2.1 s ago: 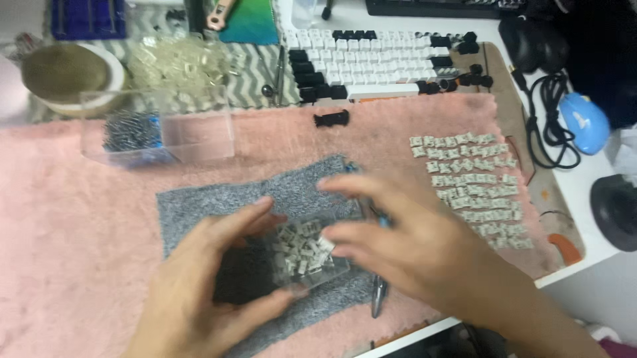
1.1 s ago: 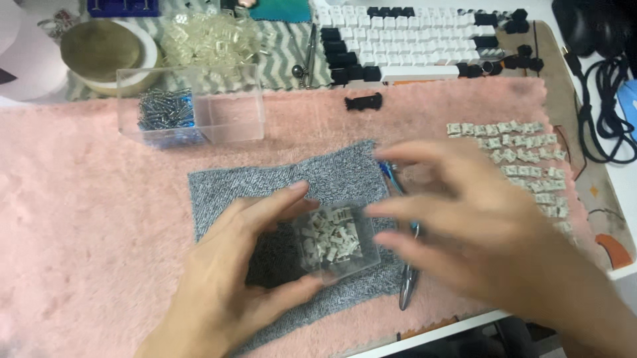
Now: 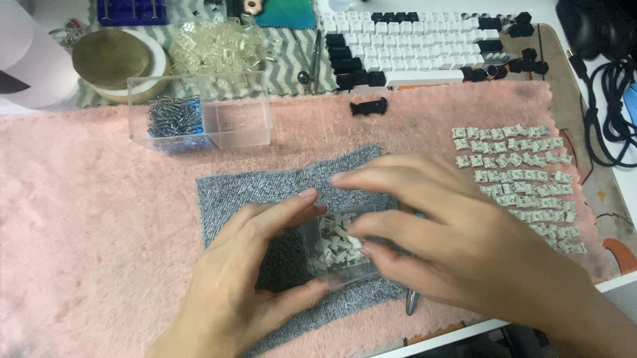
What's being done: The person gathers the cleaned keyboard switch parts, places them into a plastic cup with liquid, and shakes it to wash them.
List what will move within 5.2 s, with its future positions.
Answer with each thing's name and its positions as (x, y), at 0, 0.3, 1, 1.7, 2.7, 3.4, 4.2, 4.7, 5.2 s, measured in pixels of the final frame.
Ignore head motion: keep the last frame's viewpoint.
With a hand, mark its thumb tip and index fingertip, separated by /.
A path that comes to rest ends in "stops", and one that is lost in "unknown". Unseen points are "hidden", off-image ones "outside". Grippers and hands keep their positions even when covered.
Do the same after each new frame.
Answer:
white switch housing: (354, 242) (345, 242) (370, 231) (464, 176) (470, 176) stops
left hand: (336, 291)/(308, 201) (334, 292)/(306, 201) (332, 292)/(303, 198) (323, 282)/(287, 191) (340, 288)/(311, 203) (339, 283)/(310, 194) (334, 286)/(310, 203) (329, 283)/(304, 195) (340, 286)/(313, 201)
right hand: (364, 245)/(363, 238) (349, 255)/(352, 242) (373, 248)/(374, 224) (472, 184)/(469, 167) (358, 248)/(346, 225) (351, 241)/(344, 228) (327, 275)/(351, 267) (355, 245)/(366, 237) (362, 247)/(377, 245)

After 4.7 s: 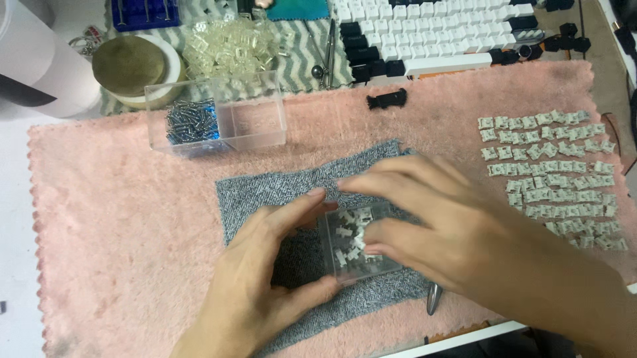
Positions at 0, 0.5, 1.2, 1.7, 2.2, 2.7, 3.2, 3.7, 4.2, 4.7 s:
small clear plastic box: (360, 242) (360, 248) (367, 247) (355, 246) (397, 270) (431, 272) (416, 272) (422, 261) (415, 257) (422, 256)
white switch housing: (360, 242) (371, 232) (380, 254) (408, 231) (510, 186) (508, 184) stops
white switch housing: hidden hidden hidden hidden hidden hidden hidden (440, 254) (433, 256) (519, 194)
left hand: (346, 286)/(318, 200) (356, 291)/(328, 207) (349, 294)/(322, 204) (350, 292)/(304, 197) (332, 326)/(335, 226) (408, 311)/(381, 231) (418, 301)/(381, 227) (412, 300)/(375, 220) (402, 301)/(369, 217) (409, 295)/(368, 215)
right hand: (371, 251)/(383, 243) (380, 249)/(395, 247) (393, 271)/(402, 258) (425, 250)/(431, 235) (520, 200)/(530, 192) (485, 286)/(471, 268) (426, 267)/(432, 261) (449, 268)/(454, 252) (441, 277)/(447, 273) (516, 212)/(535, 189)

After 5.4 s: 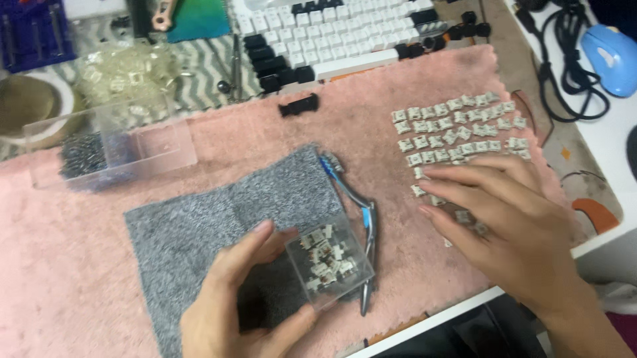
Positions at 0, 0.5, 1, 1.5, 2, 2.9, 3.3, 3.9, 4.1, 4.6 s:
small clear plastic box: (328, 262) (322, 278) (322, 282) (322, 276) (328, 269) (330, 265) (330, 271) (325, 275) (326, 271) (327, 269)
white switch housing: hidden hidden hidden (319, 267) (337, 269) (425, 205) stops
white switch housing: hidden hidden hidden hidden hidden hidden hidden hidden (328, 275) (347, 261)
left hand: (320, 305)/(265, 230) (330, 315)/(283, 241) (327, 315)/(285, 243) (328, 314)/(278, 240) (321, 308)/(272, 238) (318, 310)/(272, 233) (331, 307)/(278, 239) (330, 310)/(280, 240) (328, 310)/(280, 237) (322, 308)/(274, 237)
right hand: (423, 211)/(423, 194) (335, 281)/(341, 277) (315, 283)/(329, 278) (334, 284)/(327, 260) (349, 283)/(344, 266) (441, 215)/(439, 199) (361, 291)/(349, 257) (327, 280)/(321, 262) (344, 299)/(335, 279) (354, 290)/(348, 269)

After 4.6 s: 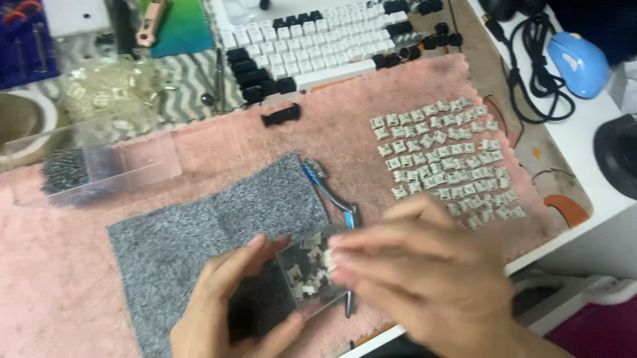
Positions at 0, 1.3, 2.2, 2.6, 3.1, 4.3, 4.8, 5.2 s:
white switch housing: (329, 260) (411, 225) stops
white switch housing: hidden hidden hidden (340, 266) (346, 270) (419, 244) stops
right hand: (338, 289)/(331, 268) (303, 291)/(301, 295) (359, 280)/(325, 272) (366, 293)/(343, 269) (365, 307)/(335, 283) (422, 262)/(413, 239) (342, 301)/(322, 297) (316, 302)/(321, 307)

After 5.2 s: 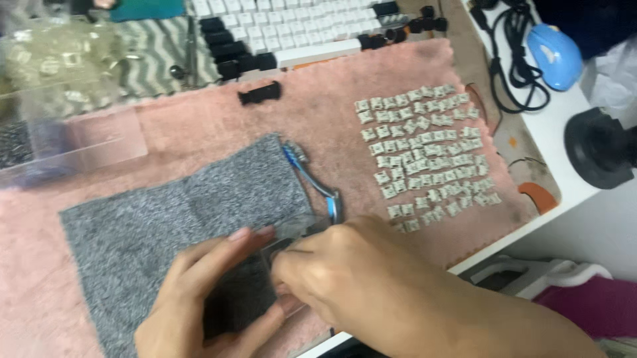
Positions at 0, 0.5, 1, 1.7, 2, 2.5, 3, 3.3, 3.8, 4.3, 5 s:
white switch housing: hidden hidden hidden (304, 238) (344, 105) stops
white switch housing: hidden hidden hidden hidden hidden hidden hidden hidden (321, 257) (350, 125) (345, 124)
left hand: (288, 300)/(242, 235) (293, 300)/(242, 233) (296, 303)/(259, 233) (286, 306)/(256, 235) (291, 301)/(251, 230) (293, 302)/(254, 232) (291, 306)/(253, 234) (294, 304)/(253, 232) stops
right hand: (297, 291)/(303, 296) (294, 289)/(303, 292) (343, 283)/(293, 292) (335, 251)/(320, 247) (349, 124)/(343, 89) (331, 145)/(326, 123) (318, 266)/(329, 262) (300, 270)/(296, 261) (339, 284)/(325, 259) (349, 143)/(348, 115) (338, 201)/(335, 187)

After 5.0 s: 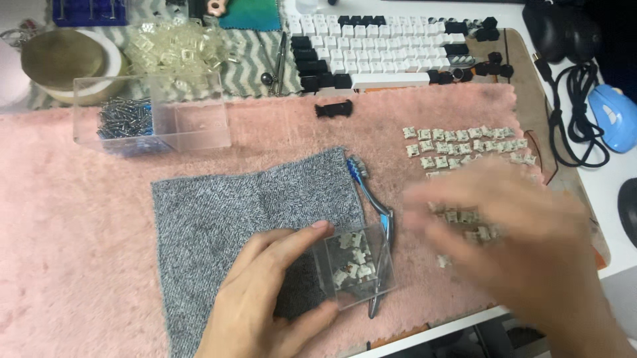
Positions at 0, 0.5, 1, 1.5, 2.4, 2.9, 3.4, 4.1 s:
white switch housing: hidden hidden hidden hidden (357, 283) (381, 280) (420, 171) (414, 164)
right hand: (407, 220)/(408, 206) (342, 261)/(351, 269) (390, 280)/(358, 263) (401, 297)/(372, 301) (375, 286)/(357, 276) (356, 293)/(367, 284) (409, 184)/(411, 161) (414, 178)/(418, 163)

